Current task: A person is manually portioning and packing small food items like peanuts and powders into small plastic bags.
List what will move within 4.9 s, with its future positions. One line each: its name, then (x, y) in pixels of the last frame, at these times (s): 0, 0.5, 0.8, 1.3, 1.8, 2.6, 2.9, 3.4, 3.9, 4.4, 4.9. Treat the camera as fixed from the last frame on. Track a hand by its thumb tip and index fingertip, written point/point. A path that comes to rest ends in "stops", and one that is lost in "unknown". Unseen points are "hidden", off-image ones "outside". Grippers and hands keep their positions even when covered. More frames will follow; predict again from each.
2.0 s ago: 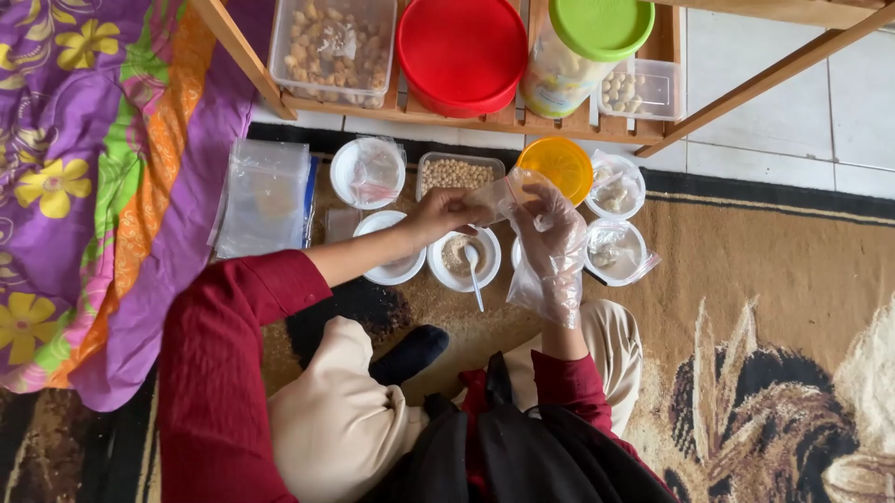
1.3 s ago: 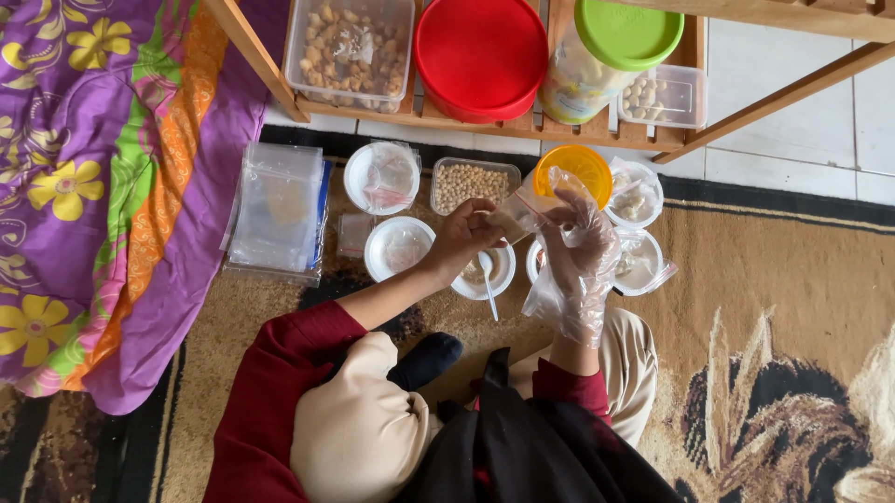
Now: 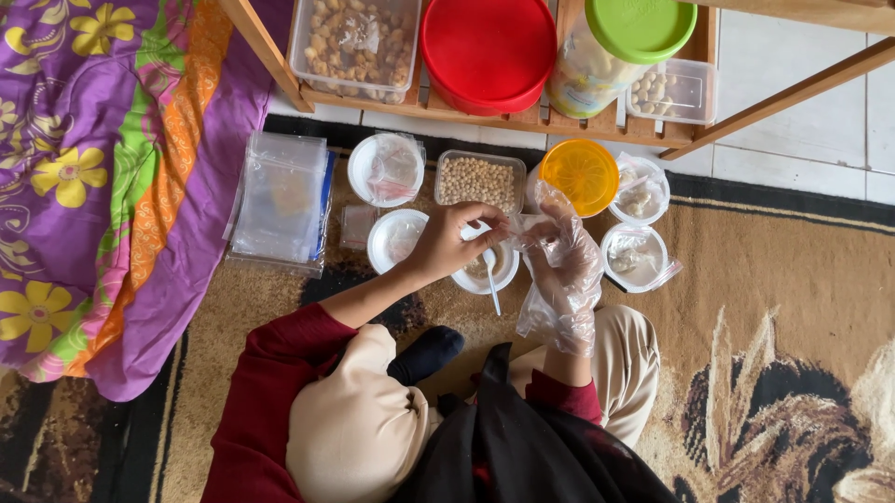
small bag of beige powder: (520, 229) (514, 234) (509, 245) (492, 275) (496, 286) (598, 171) (569, 172) stops
left hand: (510, 233)/(508, 223) (505, 239)/(505, 234) (498, 249)/(501, 248) (486, 279)/(486, 278) (485, 288)/(486, 285) (482, 315)/(487, 283) (477, 313)/(487, 293) (476, 324)/(486, 308) (476, 327)/(487, 312) stops
right hand: (525, 236)/(540, 201) (519, 242)/(531, 206) (509, 250)/(519, 214) (507, 276)/(508, 244) (504, 295)/(504, 290) (576, 191)/(585, 185) (585, 215)/(599, 209) (531, 261)/(557, 246) (524, 272)/(552, 253) (547, 265)/(556, 253) (533, 264)/(539, 269)

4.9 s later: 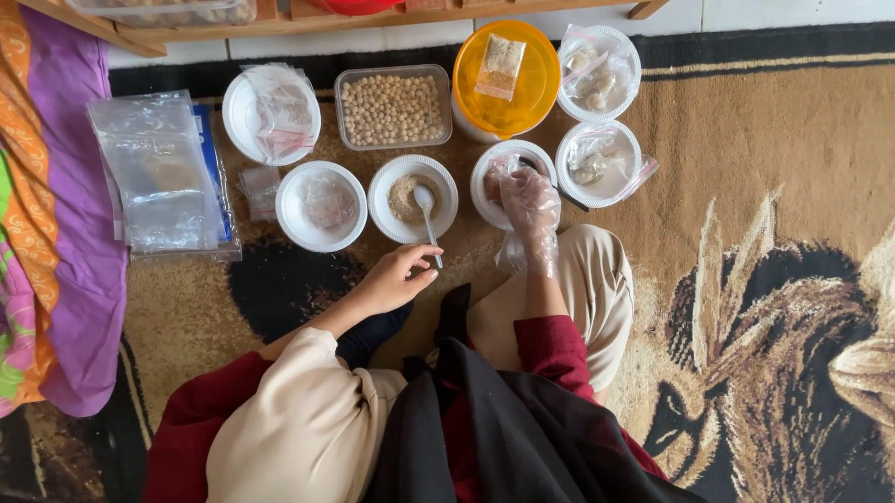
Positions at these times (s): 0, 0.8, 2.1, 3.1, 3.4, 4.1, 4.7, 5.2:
left hand: (434, 274)/(442, 252) (432, 267)/(440, 249) (392, 224)/(384, 209) (372, 214)/(378, 223) (367, 215)/(374, 216) (373, 230)/(360, 201) (386, 234)/(364, 203) (385, 233)/(384, 229)
right hand: (499, 178)/(510, 179) (498, 175)/(514, 187) (372, 223)/(390, 185) (387, 253)/(387, 219) (382, 245)/(387, 241) (385, 225)/(399, 211) (382, 223)/(384, 229) (394, 237)/(392, 235)

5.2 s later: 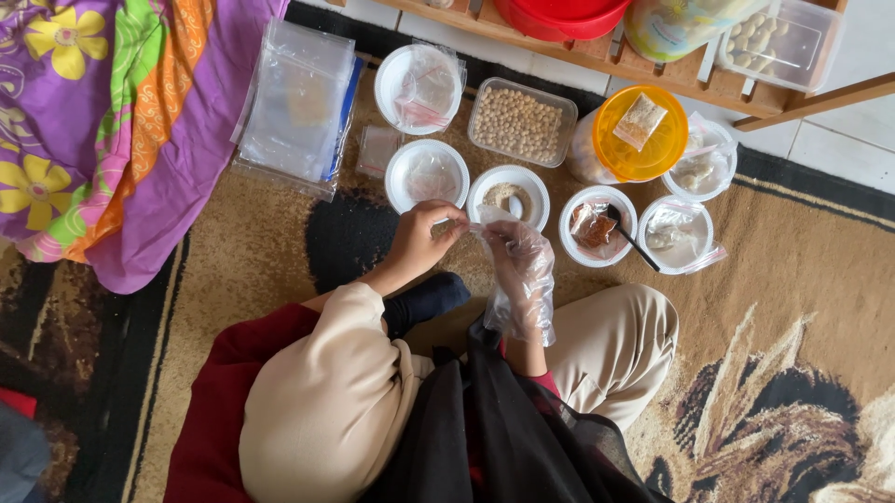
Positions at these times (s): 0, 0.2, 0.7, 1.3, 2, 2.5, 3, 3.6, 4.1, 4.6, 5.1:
small bag of reddish-brown powder: (468, 233) (468, 232) (479, 230) (516, 217) (577, 148) (619, 124) (714, 96) (647, 117) stops
left hand: (468, 228)/(469, 224) (469, 232)/(468, 231) (480, 232)/(470, 234) (499, 207)/(498, 215) (563, 139)/(568, 146) (607, 110)/(611, 117) (597, 68)/(614, 44) (399, 93)/(405, 92) (364, 138)/(367, 138) (347, 137)/(352, 134) (352, 136)/(350, 143)
right hand: (484, 234)/(485, 231) (478, 236)/(474, 237) (489, 234)/(487, 243) (535, 220)/(536, 227) (590, 150)/(591, 152) (639, 122)/(635, 132) (705, 96)/(710, 98) (473, 169)/(476, 154) (398, 153)/(405, 156) (368, 149)/(372, 152) (370, 142)/(374, 147)

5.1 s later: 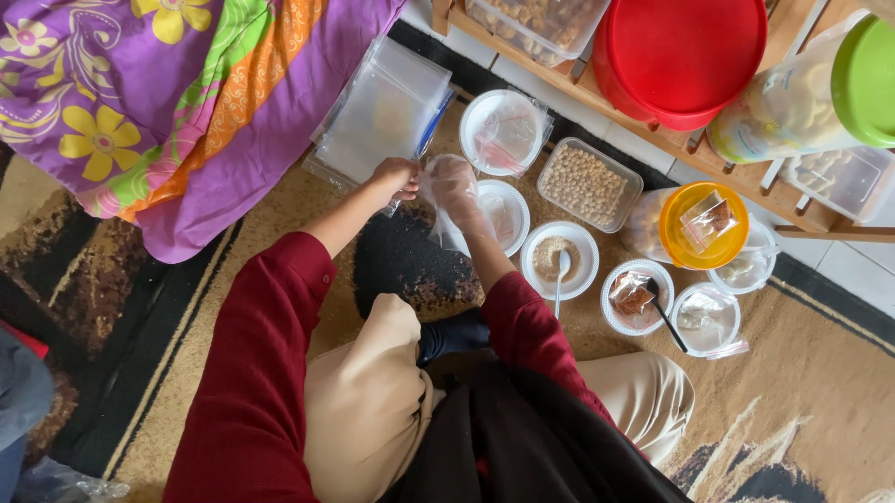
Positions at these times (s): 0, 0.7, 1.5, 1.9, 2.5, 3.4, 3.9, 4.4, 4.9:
small empty clear zip bag: hidden (443, 165) (503, 180) (448, 148) (427, 121) (535, 250) (559, 268) (556, 267) (567, 262)
bundle of small clear zip bags: (429, 182) (454, 171) (515, 173) (501, 163) (426, 172) (454, 190) stops
left hand: (418, 164)/(411, 168) (428, 172)/(416, 166) (495, 191)/(495, 167) (445, 141)/(447, 131) (408, 126)/(409, 100) (538, 245)/(556, 222) (572, 296)/(603, 258) (571, 296)/(596, 266) (572, 283)/(592, 257)
right hand: (432, 172)/(434, 177) (488, 168)/(476, 163) (500, 182)/(496, 197) (503, 158)/(492, 171) (408, 181)/(427, 181) (543, 250)/(548, 241) (570, 277)/(568, 255) (569, 276)/(572, 263) (580, 273)/(590, 253)

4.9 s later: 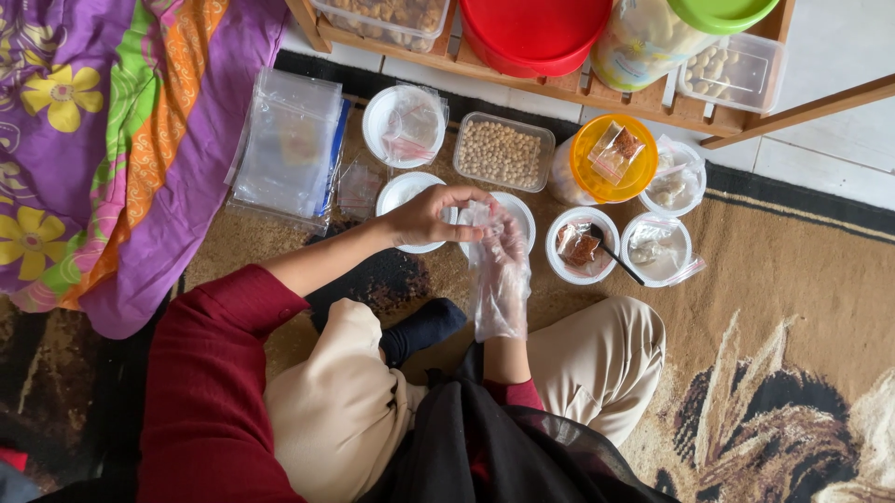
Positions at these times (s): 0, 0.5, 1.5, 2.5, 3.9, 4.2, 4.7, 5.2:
small empty clear zip bag: (474, 222) (458, 247) (455, 257) (359, 190) (431, 221) (447, 218) (448, 212) (400, 185)
clear plastic spoon: hidden hidden hidden hidden (467, 207) (491, 199) (492, 191) hidden
left hand: (480, 240)/(496, 211) (468, 249)/(476, 236) (465, 241)/(468, 248) (364, 169)/(367, 165) (438, 197)/(447, 214) (465, 198)/(468, 215) (463, 209)/(472, 200) (419, 181)/(424, 165)
right hand: (488, 229)/(496, 209) (472, 245)/(473, 236) (470, 243)/(475, 240) (390, 167)/(403, 140) (495, 200)/(489, 194) (511, 185)/(518, 178) (534, 159)/(535, 167) (472, 172)/(480, 153)

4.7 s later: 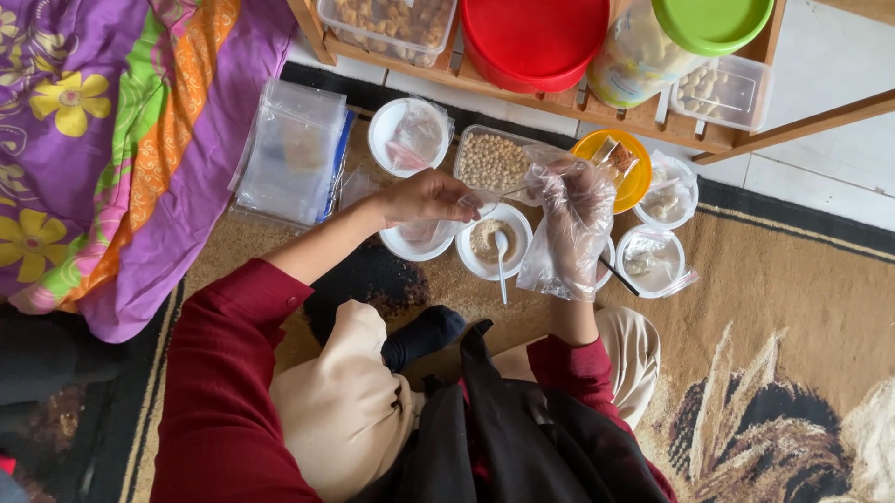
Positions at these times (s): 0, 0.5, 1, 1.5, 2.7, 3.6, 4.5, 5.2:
small empty clear zip bag: (454, 219) (408, 193) (382, 198) (379, 195) (429, 198) (461, 168) (449, 150) (420, 178)
clear plastic spoon: (501, 196) hidden hidden hidden hidden (502, 171) (530, 156) (518, 187)
clear rectangular container lid: (498, 161) (498, 161) (510, 155) (513, 39) stops
left hand: (469, 216)/(477, 208) (427, 188)/(432, 174) (399, 184)/(406, 171) (388, 185)/(397, 169) (444, 203)/(448, 182) (468, 183)/(475, 153) (468, 166)/(463, 137) (437, 160)/(429, 143)
right hand: (542, 166)/(542, 174) (475, 185)/(483, 166) (477, 172)/(499, 165) (478, 94)/(482, 94) (551, 198)/(550, 202) (550, 197)/(548, 197) (555, 175)/(551, 177) (538, 180)/(536, 187)

